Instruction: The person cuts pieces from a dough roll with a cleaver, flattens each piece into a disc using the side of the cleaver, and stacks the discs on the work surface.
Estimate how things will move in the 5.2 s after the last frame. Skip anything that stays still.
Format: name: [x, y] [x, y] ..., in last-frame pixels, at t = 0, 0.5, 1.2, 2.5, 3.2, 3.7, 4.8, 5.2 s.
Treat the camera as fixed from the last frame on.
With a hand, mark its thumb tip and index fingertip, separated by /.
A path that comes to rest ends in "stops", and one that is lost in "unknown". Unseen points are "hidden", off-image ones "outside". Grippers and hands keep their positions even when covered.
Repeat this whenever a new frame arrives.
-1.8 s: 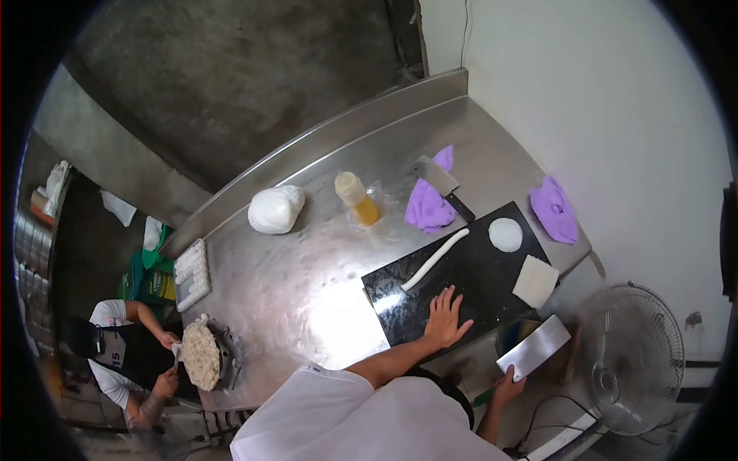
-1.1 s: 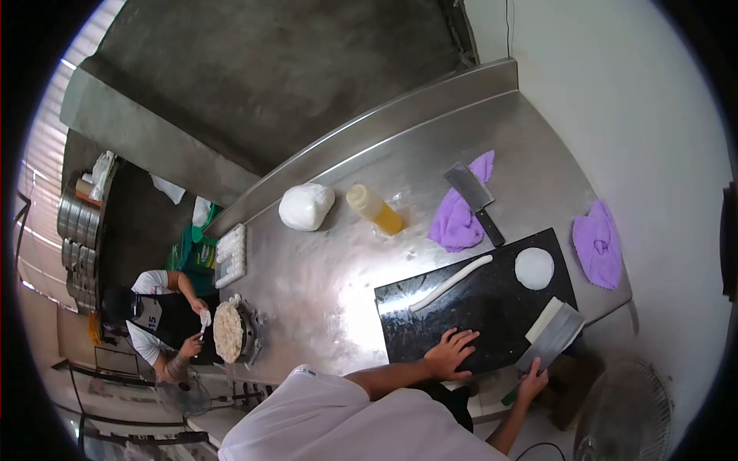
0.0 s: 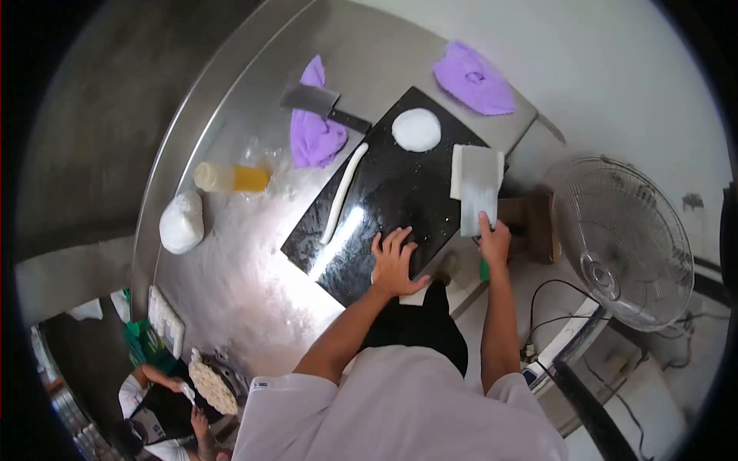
cleaver with green handle: [479, 194] [476, 187] [429, 306] [393, 251] [388, 287] [395, 289] [402, 257] [406, 259]
left hand: [425, 271]/[413, 242] [422, 271]/[415, 248] [373, 223]/[360, 206] [424, 263]/[433, 214] [408, 298]/[436, 261] [412, 297]/[440, 261] [430, 270]/[440, 224] [433, 276]/[447, 231]
right hand: [481, 207]/[483, 225] [475, 202]/[482, 221] [423, 333]/[439, 332] [394, 286]/[420, 266] [384, 311]/[410, 295] [392, 313]/[417, 293] [419, 289]/[439, 263] [420, 294]/[441, 268]

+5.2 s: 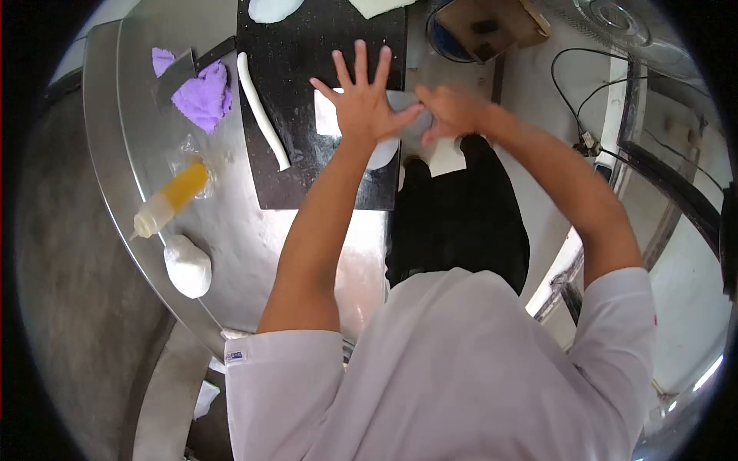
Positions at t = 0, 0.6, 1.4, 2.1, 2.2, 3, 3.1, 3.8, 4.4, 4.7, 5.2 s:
cleaver with green handle: [375, 114] [371, 99] [377, 88] [370, 95] [363, 70] [429, 88] [405, 78] [377, 151] [369, 94] [355, 90] [361, 82]
small white dough piece: [379, 150] [374, 146] [377, 141] [375, 139] [374, 137] [369, 153] [369, 154] [319, 24] outside outside outside
right hand: [422, 140]/[423, 96] [417, 118]/[408, 73] [419, 115]/[417, 68] [403, 139]/[411, 97] [391, 106]/[400, 68] [455, 133]/[465, 111] [432, 118]/[442, 96] [419, 165]/[418, 144] [415, 93]/[410, 76] [397, 84]/[396, 67] [408, 78]/[404, 62]

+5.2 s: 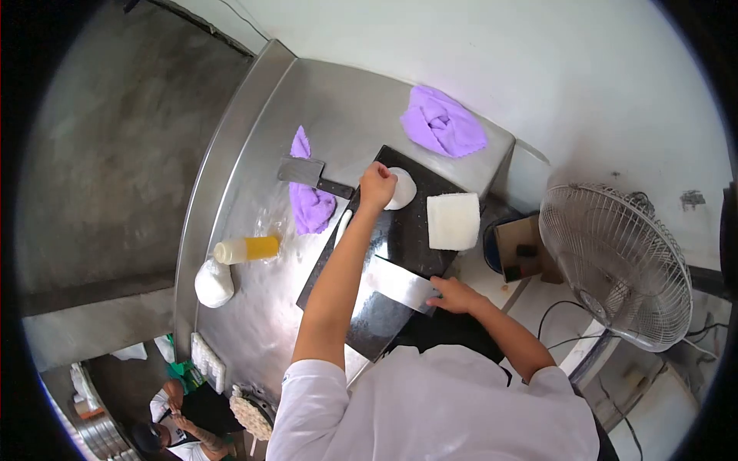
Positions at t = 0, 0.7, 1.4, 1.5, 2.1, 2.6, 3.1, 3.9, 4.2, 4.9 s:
cleaver with green handle: [402, 285] [407, 278] [410, 271] [408, 276] [370, 308] [372, 316] [375, 318] [376, 323] [374, 320] [370, 319]
left hand: [393, 173]/[387, 173] [377, 197]/[365, 189] [367, 351]/[369, 354] [387, 368]/[389, 372] [362, 389]/[367, 378] outside outside outside outside outside
right hand: [428, 300]/[434, 286] [431, 294]/[439, 281] [431, 293]/[437, 278] [429, 295]/[432, 278] [388, 314]/[392, 301] [390, 325]/[395, 314] [397, 334]/[404, 325] [393, 334]/[402, 330] stops

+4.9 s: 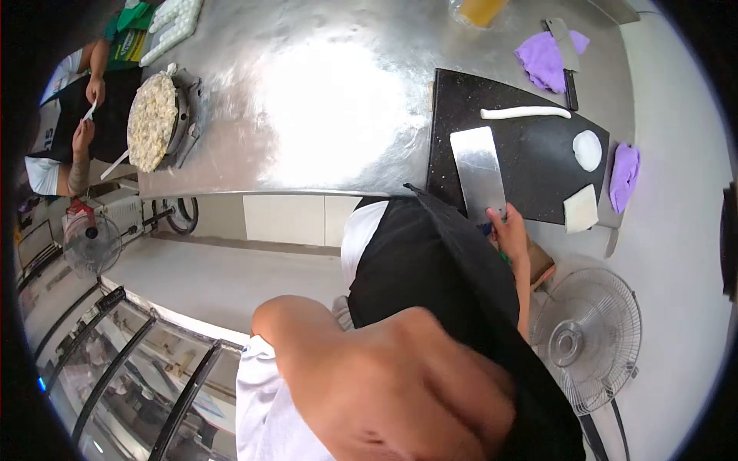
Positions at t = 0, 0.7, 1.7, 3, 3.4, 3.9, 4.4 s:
cleaver with green handle: [479, 175] [489, 168] [483, 167] [525, 157] [520, 140] [507, 128] [536, 246]
small white dough piece: hidden hidden hidden hidden [496, 115] [501, 158] [502, 197]
left hand: outside [426, 268]/[432, 264] [366, 206]/[360, 204] [430, 195]/[429, 195] [481, 113]/[493, 108] [487, 111]/[491, 104] [500, 194]/[506, 195]
right hand: [489, 206]/[491, 211] [504, 204]/[508, 203] [497, 199]/[505, 204] [528, 198]/[532, 192] [527, 176]/[534, 168] [506, 160]/[515, 155] [515, 265]/[518, 265]

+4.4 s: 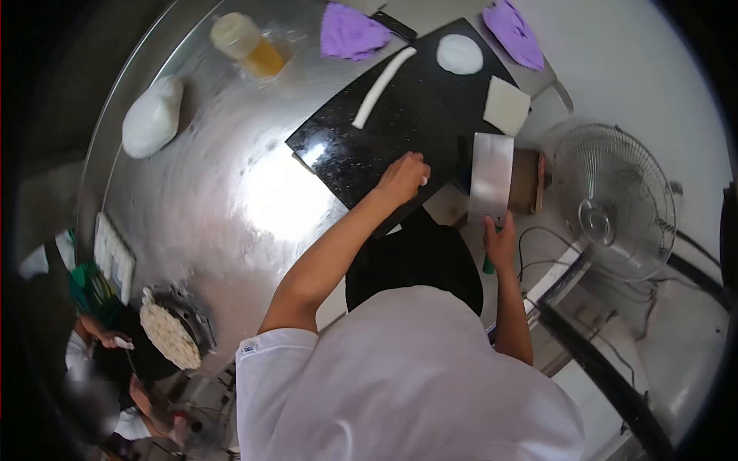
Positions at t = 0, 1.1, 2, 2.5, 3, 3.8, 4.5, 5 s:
cleaver with green handle: [491, 181] [541, 120] [518, 125] [485, 232] [429, 175] [440, 150] [432, 178] [440, 167]
left hand: [421, 176]/[425, 172] [462, 158]/[442, 115] [467, 169]/[454, 127] [456, 152]/[445, 114] [446, 175]/[449, 128] [456, 160]/[483, 122] [449, 203]/[481, 171] [459, 191]/[485, 152]
right hand: [486, 214]/[490, 210] [540, 138]/[527, 143] [515, 140]/[507, 158] [471, 250]/[474, 266] [438, 208]/[456, 186] [436, 185]/[459, 172] [425, 219]/[445, 203] [437, 211]/[457, 193]

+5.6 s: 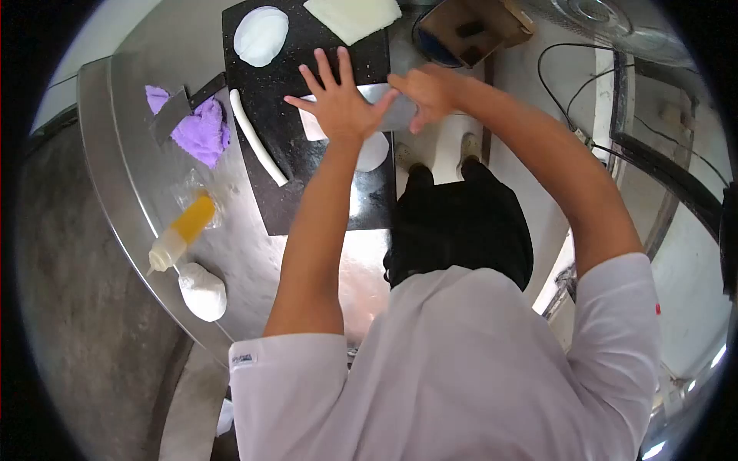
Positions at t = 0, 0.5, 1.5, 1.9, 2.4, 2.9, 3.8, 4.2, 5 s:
cleaver with green handle: [367, 111] [361, 104] [365, 123] [360, 121] [349, 83] [416, 189] [379, 182] [373, 131] [315, 158]
small white dough piece: [370, 151] [368, 149] [365, 151] [364, 152] [362, 142] [365, 154] [356, 137] [278, 41] [240, 68]
left hand: [398, 90]/[349, 44] [392, 83]/[339, 39] [391, 123]/[375, 62] [391, 116]/[387, 56] [384, 65]/[354, 15] [362, 137]/[374, 128] [332, 131]/[336, 118] [264, 65]/[251, 46] [309, 209]/[290, 203]
right hand: [412, 128]/[397, 82] [408, 122]/[394, 79] [405, 164]/[402, 121] [395, 160]/[399, 115] [389, 103]/[390, 66] [439, 228]/[453, 203] [417, 200]/[416, 174] [417, 138]/[416, 118] [354, 136]/[350, 121]

